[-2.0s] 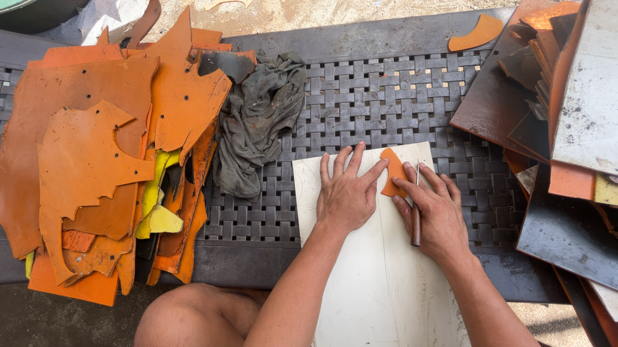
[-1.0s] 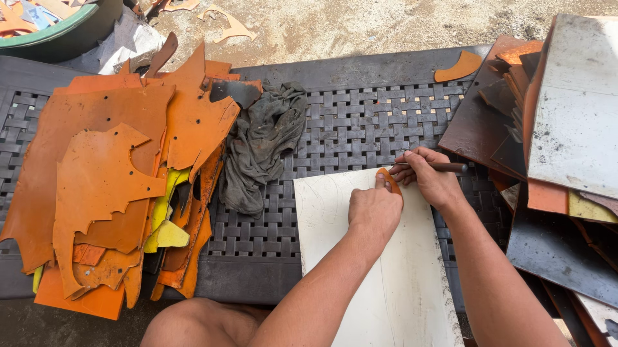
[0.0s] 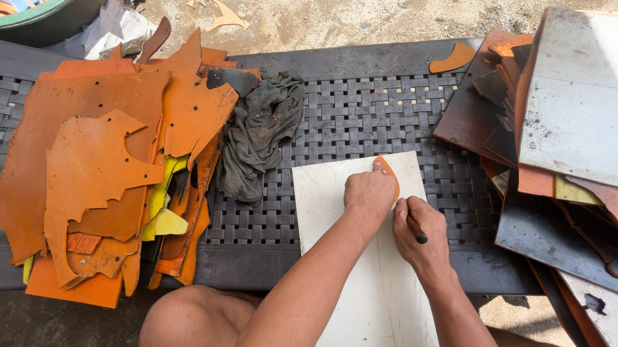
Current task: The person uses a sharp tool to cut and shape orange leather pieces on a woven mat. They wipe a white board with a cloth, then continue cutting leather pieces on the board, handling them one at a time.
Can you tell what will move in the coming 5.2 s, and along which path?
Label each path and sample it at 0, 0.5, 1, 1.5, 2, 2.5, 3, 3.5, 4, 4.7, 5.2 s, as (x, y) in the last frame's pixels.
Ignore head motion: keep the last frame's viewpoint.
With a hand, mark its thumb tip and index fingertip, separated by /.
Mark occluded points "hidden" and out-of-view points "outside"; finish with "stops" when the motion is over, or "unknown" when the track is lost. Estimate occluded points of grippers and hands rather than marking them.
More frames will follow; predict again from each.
small curved orange template piece: (389, 176) (391, 196) (385, 194) (380, 192) (381, 188) (381, 186) (379, 187) (380, 183) (378, 180) (331, 228) (355, 225)
scribing tool with brown handle: (414, 227) (414, 230) (417, 225) (403, 142) (375, 150) (375, 151) (366, 157) (375, 126) (409, 113) (416, 241) (429, 231)
white rectangular board: (365, 255) (365, 255) (365, 255) (365, 255) (365, 255) (365, 255) (365, 255) (365, 255) (365, 255) (371, 267) (368, 270)
left hand: (376, 193)/(376, 179) (378, 184)/(380, 183) (382, 185)/(385, 185) (405, 208)/(395, 194) (410, 212)/(399, 202) (408, 211)/(396, 202) (411, 210)/(405, 208) (397, 206)/(389, 192) (399, 203)/(391, 191) (337, 250)/(314, 227) (338, 226)/(351, 218)
right hand: (403, 199)/(402, 213) (391, 207)/(384, 215) (405, 204)/(400, 217) (372, 144)/(377, 161) (356, 166)/(370, 181) (354, 166)/(372, 184) (340, 159)/(363, 160) (353, 134)/(370, 153) (384, 118)/(394, 136) (397, 241)/(412, 226) (407, 215)/(411, 214)

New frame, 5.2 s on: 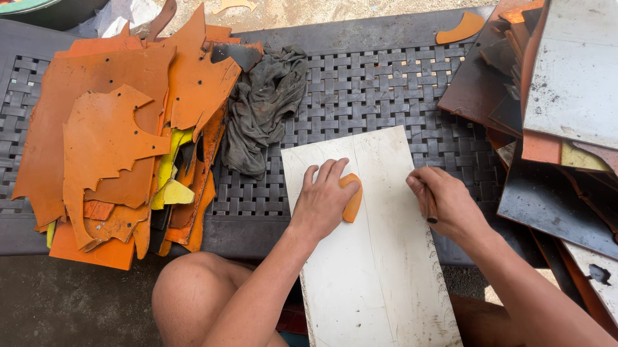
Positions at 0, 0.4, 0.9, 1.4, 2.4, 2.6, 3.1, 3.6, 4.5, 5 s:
small curved orange template piece: (353, 197) (369, 175) (392, 147) (390, 146) (390, 147) (390, 147) (389, 148) (392, 142) (392, 148) (396, 145)
scribing tool with brown handle: (429, 200) (423, 194) (421, 179) (420, 177) (419, 178) (420, 178) (420, 179) (424, 171) (433, 105) (430, 164)
white rectangular board: (367, 241) (364, 232) (359, 215) stops
left hand: (337, 198)/(350, 190) (366, 192)/(365, 172) (392, 164)/(388, 145) (392, 164)/(386, 146) (387, 163)/(385, 146) (373, 164)/(385, 145) (374, 163)/(385, 144) (384, 163)/(388, 146) (378, 166)/(388, 144) (381, 165)/(393, 145)
right hand: (406, 184)/(411, 185) (393, 202)/(399, 175) (395, 179)/(399, 153) (394, 178)/(396, 155) (394, 177)/(396, 155) (393, 177)/(396, 155) (392, 179)/(394, 157) (403, 164)/(403, 148) (412, 90)/(406, 115) (395, 178)/(407, 157)

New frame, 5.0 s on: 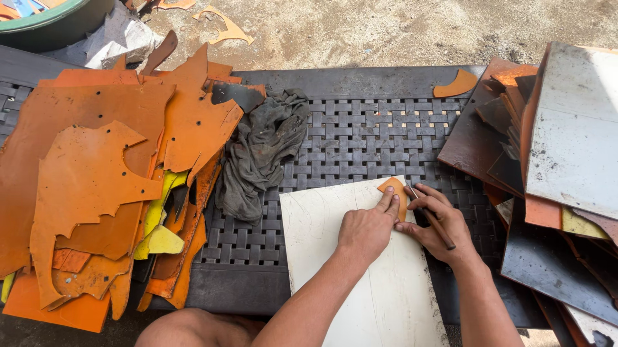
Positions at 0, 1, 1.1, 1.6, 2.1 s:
left hand: (382, 216)/(394, 195) (390, 214)/(394, 196) (384, 214)/(394, 196) (367, 209)/(397, 194) (374, 208)/(395, 189)

